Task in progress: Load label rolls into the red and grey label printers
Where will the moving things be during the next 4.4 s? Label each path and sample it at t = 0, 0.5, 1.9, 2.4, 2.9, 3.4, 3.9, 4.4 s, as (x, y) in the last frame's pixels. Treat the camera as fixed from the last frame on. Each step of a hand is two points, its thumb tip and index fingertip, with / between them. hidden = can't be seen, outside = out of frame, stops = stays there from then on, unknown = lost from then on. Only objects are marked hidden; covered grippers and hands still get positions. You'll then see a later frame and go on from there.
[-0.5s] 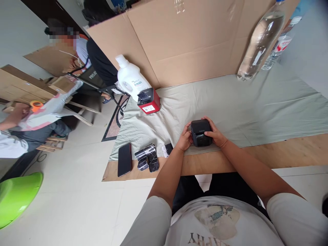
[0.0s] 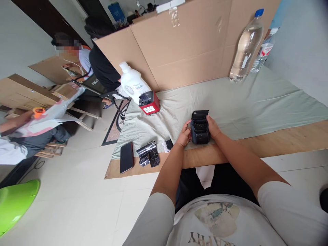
left hand: (194, 128)/(192, 121) (192, 129)/(192, 123) (201, 133)/(202, 130) (199, 132)/(201, 127) (200, 132)/(203, 126) stops

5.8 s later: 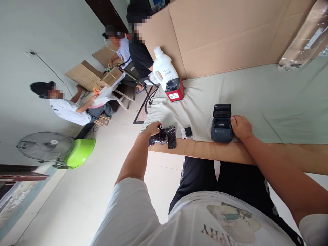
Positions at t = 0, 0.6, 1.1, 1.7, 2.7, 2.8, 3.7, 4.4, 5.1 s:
white label roll with black end: (187, 133) (190, 133) (211, 129) (226, 120) (223, 123) (223, 123) hidden hidden hidden
left hand: (158, 132)/(163, 126) (190, 138)/(190, 129) (208, 132)/(207, 122) (222, 123)/(225, 121) (217, 116)/(218, 114) (215, 111)/(215, 106) (211, 123)/(214, 118) (215, 128)/(214, 123) (215, 125)/(214, 115)
right hand: (232, 117)/(229, 121) (232, 117)/(229, 121) (234, 118)/(234, 114) (226, 126)/(224, 126) (220, 133)/(221, 132) (219, 134)/(221, 133) (225, 128)/(225, 127) (226, 127)/(226, 128) (225, 124)/(226, 126)

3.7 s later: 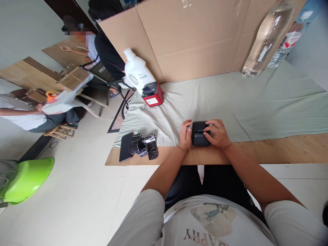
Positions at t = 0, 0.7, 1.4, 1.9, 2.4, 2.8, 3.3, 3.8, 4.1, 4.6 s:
grey label printer: (200, 133) (200, 134) (200, 133) (200, 133) (200, 133) (200, 133) (197, 133) (197, 132) (225, 97) (250, 83)
left hand: (190, 129)/(193, 124) (195, 134)/(193, 129) (194, 131)/(192, 120) (192, 128)/(197, 123) (194, 127)/(198, 125) (195, 128)/(198, 124) (187, 126)/(191, 122) (188, 127)/(190, 125) (205, 144)/(209, 134) (188, 121)/(186, 114)
right hand: (204, 132)/(204, 132) (204, 131)/(205, 132) (203, 129)/(204, 131) (203, 133)/(204, 134) (202, 135)/(201, 135) (194, 141)/(200, 131) (191, 143)/(197, 126) (195, 143)/(195, 125) (220, 108)/(223, 93) (237, 92)/(251, 83)

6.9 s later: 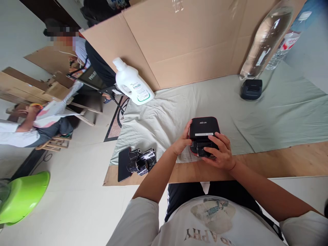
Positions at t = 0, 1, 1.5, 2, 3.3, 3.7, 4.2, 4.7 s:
black label roll with loose tail: (135, 156) (135, 156) (135, 156) hidden (189, 150) (207, 135) (208, 136) (204, 140)
wide black label roll: hidden (208, 132) (197, 136) (154, 148) stops
left hand: (193, 141)/(191, 120) (202, 134)/(205, 133) (196, 140)/(197, 131) (156, 146)/(156, 140) (191, 157)/(196, 150) (204, 137)/(205, 134) (204, 130)/(207, 128) (194, 134)/(199, 123)
right hand: (202, 157)/(204, 150) (226, 142)/(220, 135) (225, 139)/(220, 135) (222, 139)/(219, 135) (221, 138)/(219, 135) (224, 141)/(221, 134) (206, 153)/(205, 147) (208, 154)/(205, 153)

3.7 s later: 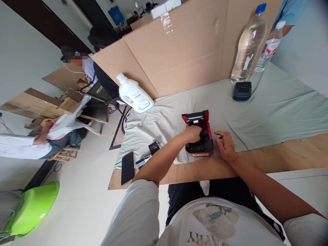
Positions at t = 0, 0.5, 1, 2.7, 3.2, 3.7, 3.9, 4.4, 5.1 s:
grey label printer: (242, 91) (242, 91) (242, 91) (242, 91) (242, 91) (242, 91) (242, 91) (240, 89) (191, 127)
red label printer: (199, 135) (199, 134) (198, 137) (198, 139) (148, 108) (147, 111) stops
left hand: (199, 138)/(200, 135) (198, 131)/(201, 129) (186, 134)/(191, 125) (183, 142)/(183, 132) (136, 108)/(141, 106) (135, 111)/(137, 111) (165, 116)/(165, 116) (198, 138)/(198, 137) (181, 135)/(186, 126)
right hand: (217, 140)/(214, 134) (200, 152)/(199, 146) (202, 153)/(199, 152) (211, 132)/(207, 128) (203, 135)/(201, 133) (201, 135)/(200, 135) (203, 138)/(201, 138) (227, 95)/(240, 86) (191, 141)/(195, 119)

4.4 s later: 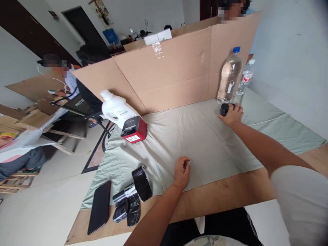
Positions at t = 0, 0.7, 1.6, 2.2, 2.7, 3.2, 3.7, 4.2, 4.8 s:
grey label printer: (227, 110) (183, 150) (187, 158) (189, 163) (191, 165) (188, 167) (189, 167) (190, 165) (190, 165)
white label roll with black end: hidden hidden hidden hidden (185, 163) (185, 163) (181, 162) (110, 183) (113, 190)
left hand: (190, 162)/(189, 161) (171, 162)/(176, 148) unknown
right hand: (216, 115)/(227, 108) (183, 167)/(187, 142) (186, 160)/(187, 143) (192, 159)/(187, 144) (198, 144)/(200, 150) (191, 147)/(192, 150) stops

